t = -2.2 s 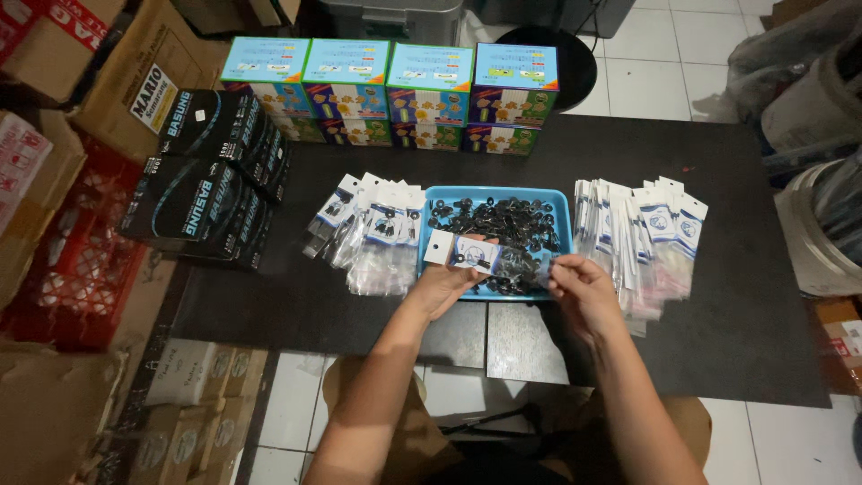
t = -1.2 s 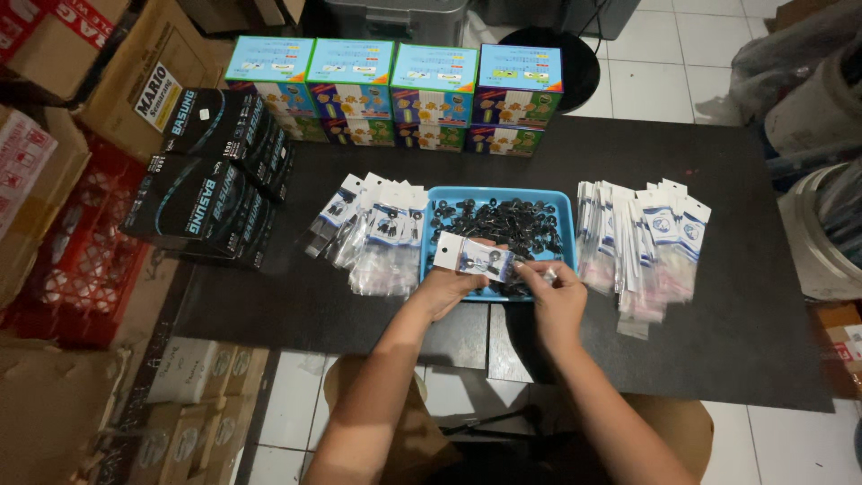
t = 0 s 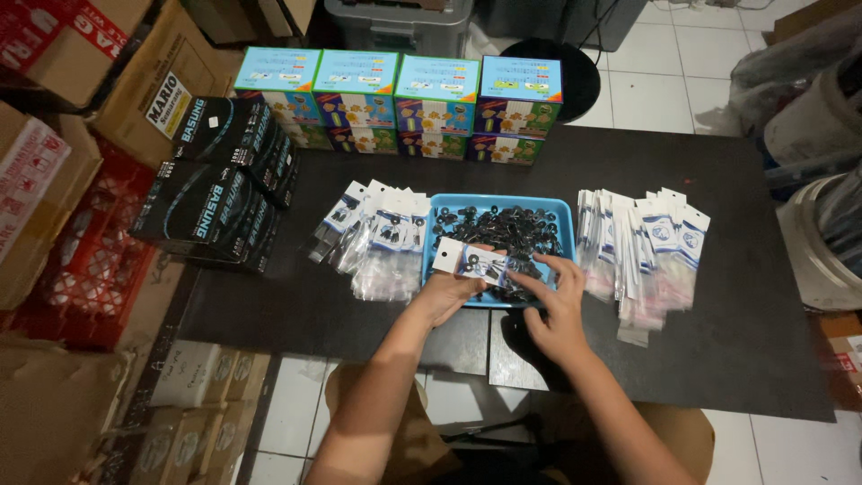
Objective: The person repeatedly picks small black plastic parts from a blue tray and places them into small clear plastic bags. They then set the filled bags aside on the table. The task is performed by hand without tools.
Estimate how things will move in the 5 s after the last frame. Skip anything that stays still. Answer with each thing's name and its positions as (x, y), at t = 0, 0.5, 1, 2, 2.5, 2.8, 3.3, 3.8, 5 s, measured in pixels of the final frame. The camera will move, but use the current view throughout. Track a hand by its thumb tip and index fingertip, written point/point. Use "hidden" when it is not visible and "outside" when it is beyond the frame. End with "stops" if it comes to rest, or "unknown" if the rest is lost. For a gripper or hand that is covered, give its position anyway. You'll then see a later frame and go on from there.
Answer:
clear plastic bag with white and blue header: (485, 267) (487, 266) (487, 259) (393, 249) stops
clear plastic bag with white and blue header: (665, 251) (665, 251) (665, 251) (665, 251) (665, 251) (650, 251) (646, 257) (509, 290) (498, 290)
left hand: (486, 295)/(481, 262) (490, 291)/(489, 261) (487, 273)/(481, 250) (394, 251)/(380, 236) (423, 265)/(421, 246) (412, 273)/(417, 251) (458, 279)/(456, 248) (498, 282)/(497, 283) (486, 285)/(486, 286)
right hand: (534, 316)/(510, 282) (531, 314)/(505, 279) (542, 313)/(530, 281) (644, 273)/(680, 255) (642, 265)/(662, 249) (638, 261)/(652, 252) (655, 265)/(660, 255) (521, 308)/(522, 297) (519, 289)/(514, 289)

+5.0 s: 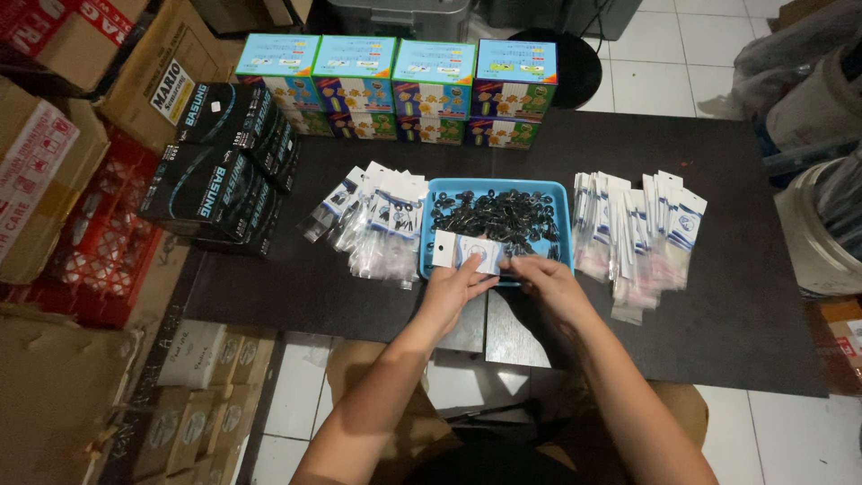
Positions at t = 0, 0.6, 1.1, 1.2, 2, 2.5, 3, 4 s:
clear plastic bag with white and blue header: (488, 257) (483, 257) (489, 255) (490, 254) (492, 244) (476, 227) stops
left hand: (481, 264)/(481, 265) (480, 264)/(484, 246) (495, 286)/(491, 243) (499, 292)/(492, 243) (503, 265)/(499, 244) (471, 242)/(471, 225) (470, 239)/(473, 221) (475, 249)/(476, 224)
right hand: (513, 266)/(509, 266) (511, 267)/(498, 270) (522, 255)/(495, 264) (523, 254)/(499, 263) (503, 277)/(486, 253) (545, 259)/(535, 239) (517, 266)/(534, 256) (539, 246)/(558, 218)

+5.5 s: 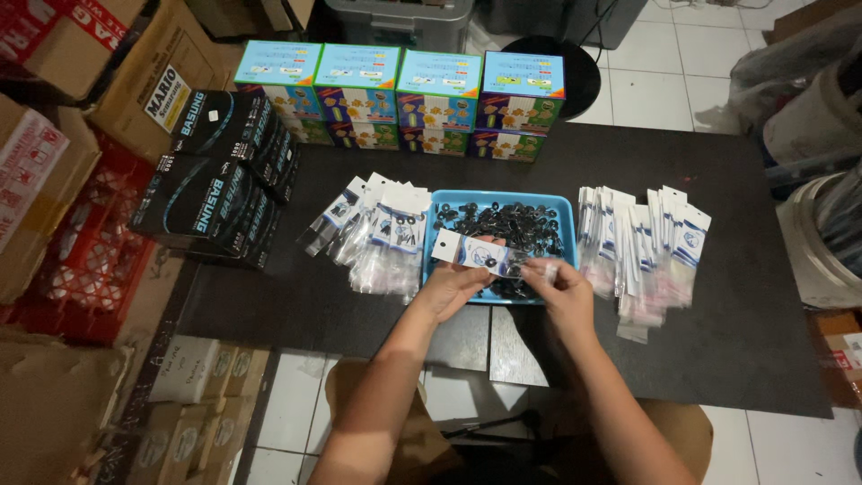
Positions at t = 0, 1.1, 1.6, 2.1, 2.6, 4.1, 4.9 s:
right hand: (523, 278)/(533, 266) (535, 312)/(522, 264) (523, 309)/(501, 268) (520, 308)/(497, 270) (554, 283)/(551, 275) (562, 261)/(559, 249) (555, 286)/(560, 271)

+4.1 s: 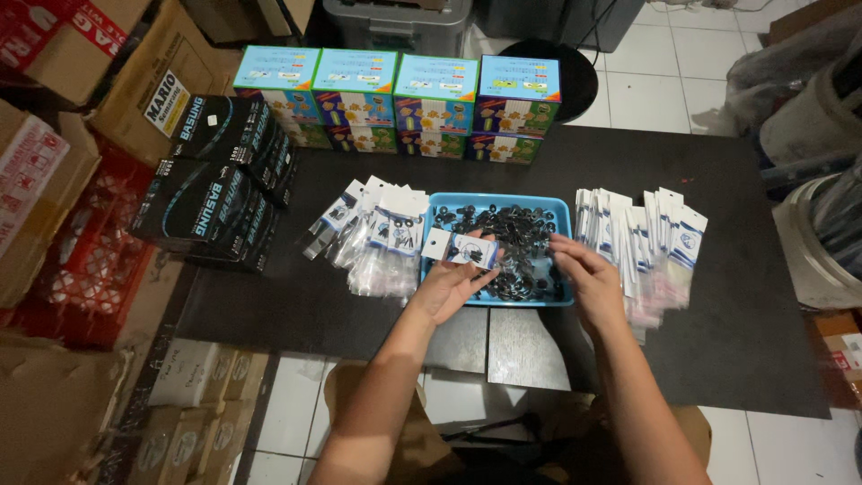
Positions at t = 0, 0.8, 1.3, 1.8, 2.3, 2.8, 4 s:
left hand: (479, 273)/(482, 241) (481, 281)/(485, 243) (485, 285)/(488, 247) stops
right hand: (559, 263)/(556, 252) (552, 288)/(557, 273) (534, 283)/(544, 274) (517, 270)/(525, 269) (536, 298)/(531, 278) (534, 329)/(520, 278) (517, 324)/(498, 273)

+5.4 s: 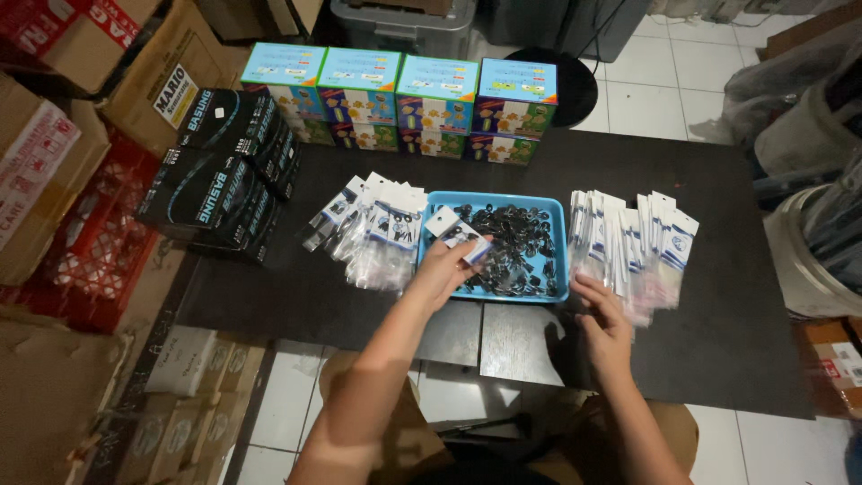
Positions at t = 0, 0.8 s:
clear plastic bag with white and blue header: (471, 245) (386, 233)
left hand: (479, 247)/(474, 243) (384, 245)/(386, 222)

